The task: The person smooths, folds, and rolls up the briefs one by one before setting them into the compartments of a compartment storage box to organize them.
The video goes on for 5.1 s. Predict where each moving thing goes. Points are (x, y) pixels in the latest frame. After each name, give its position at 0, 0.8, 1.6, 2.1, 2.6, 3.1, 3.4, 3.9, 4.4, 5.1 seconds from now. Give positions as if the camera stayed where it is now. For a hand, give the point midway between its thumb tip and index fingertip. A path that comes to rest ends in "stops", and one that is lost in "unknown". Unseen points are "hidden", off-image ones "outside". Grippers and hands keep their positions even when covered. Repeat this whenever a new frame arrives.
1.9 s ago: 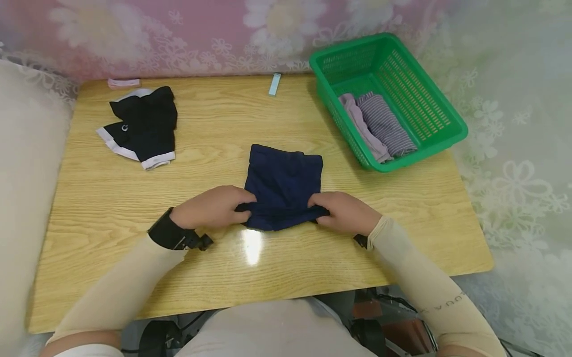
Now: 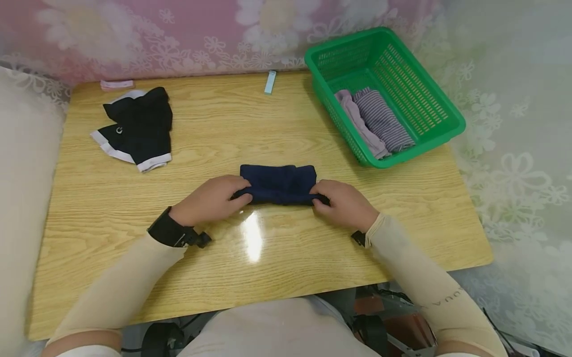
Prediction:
navy blue briefs: (278, 185) (276, 191) (264, 200) (271, 201) (287, 199) (338, 125) (388, 87) (365, 117) (363, 126) (357, 126)
left hand: (253, 199) (248, 181) (267, 198) (270, 203) (281, 187) (268, 170) (263, 174) (254, 176) (254, 180) (186, 147)
right hand: (315, 199) (314, 183) (271, 199) (278, 207) (285, 205) (342, 130) (385, 92) (369, 103) (368, 111) (319, 138)

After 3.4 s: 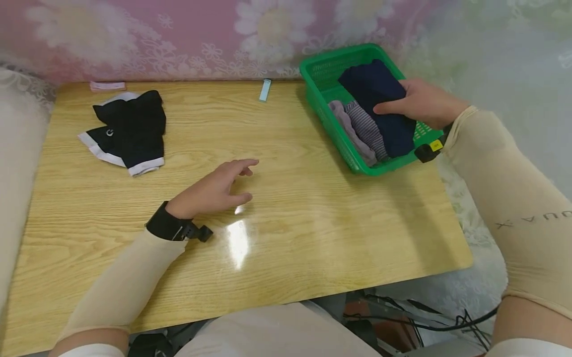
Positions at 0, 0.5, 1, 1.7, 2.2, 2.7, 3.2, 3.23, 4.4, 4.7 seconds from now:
navy blue briefs: (380, 99) (357, 126) (355, 134) stops
black briefs with white trim: (130, 131) (130, 131) (130, 131) (130, 131) (129, 126) (142, 139) (175, 155) (177, 156) (212, 180) (218, 187)
left hand: (259, 179) (251, 181) (250, 185) (181, 151) (159, 156) (164, 167) (200, 181) (205, 181) (201, 166) (211, 166)
right hand: (377, 104) (361, 113) (360, 120) (316, 145) (290, 178) (289, 184) (260, 187) (256, 187) (250, 186) (249, 171)

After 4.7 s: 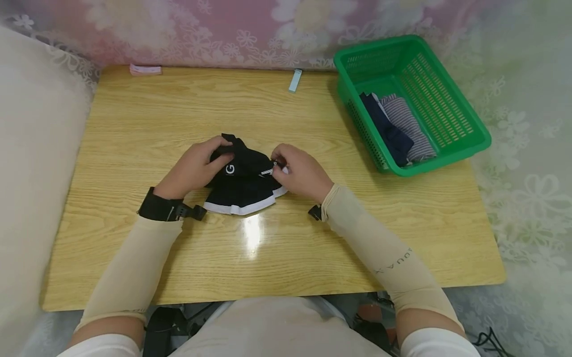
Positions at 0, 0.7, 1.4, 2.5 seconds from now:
black briefs with white trim: (244, 177) (250, 180) (247, 185) (275, 132)
left hand: (239, 155) (247, 166) (243, 161) (198, 110)
right hand: (276, 163) (264, 154) (263, 155) (359, 110)

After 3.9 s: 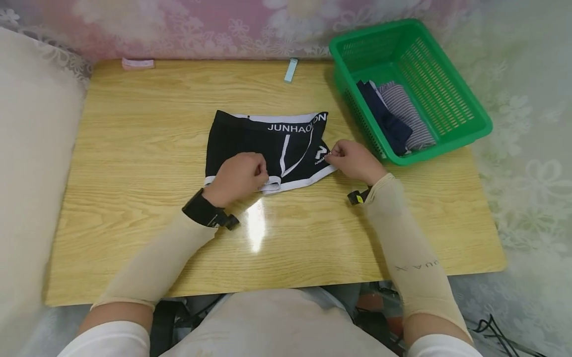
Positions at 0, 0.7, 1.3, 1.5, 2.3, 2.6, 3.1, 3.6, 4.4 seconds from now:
black briefs with white trim: (270, 151) (280, 158) (285, 161) (283, 160) (284, 159) (279, 153) (278, 153) stops
left hand: (266, 174) (227, 167) (236, 138) (237, 135) (242, 128) (232, 115) (233, 152) (209, 176) (213, 132)
right hand: (334, 160) (347, 173) (342, 143) (333, 137) (334, 130) (332, 112) (339, 138) (343, 164) (310, 149)

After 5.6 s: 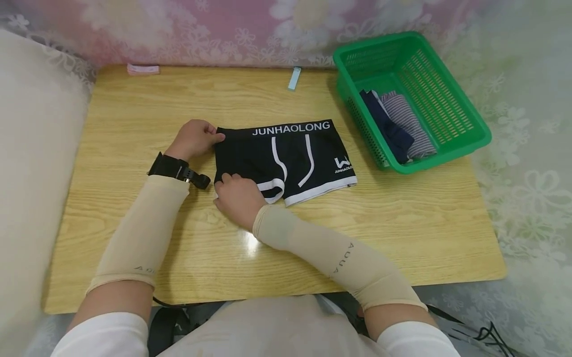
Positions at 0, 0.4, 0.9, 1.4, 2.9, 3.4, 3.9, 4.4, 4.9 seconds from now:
black briefs with white trim: (282, 162) (282, 162) (291, 156) (305, 155) (316, 159) (315, 160) (315, 159) (303, 175) (299, 173)
left hand: (224, 139) (224, 139) (236, 123) (271, 108) (314, 196) (304, 197) (296, 194) (284, 190) (282, 176)
right hand: (223, 196) (227, 191) (255, 182) (312, 171) (341, 187) (341, 185) (343, 188) (335, 194) (324, 193)

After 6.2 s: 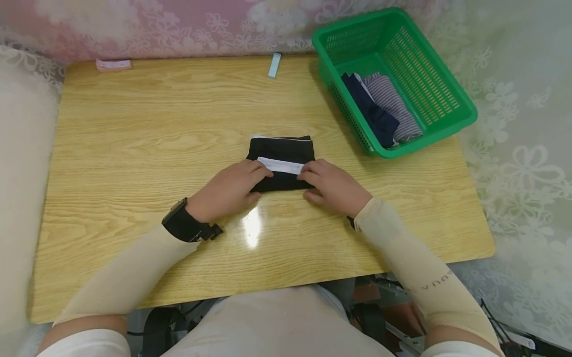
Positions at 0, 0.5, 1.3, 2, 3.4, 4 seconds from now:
black briefs with white trim: (282, 164) (281, 164) (275, 167) (272, 169) (276, 154) (376, 60)
left hand: (269, 186) (269, 180) (263, 160) (268, 158) (273, 150) (245, 130)
right hand: (304, 188) (303, 180) (301, 164) (279, 167) (289, 162) (383, 66)

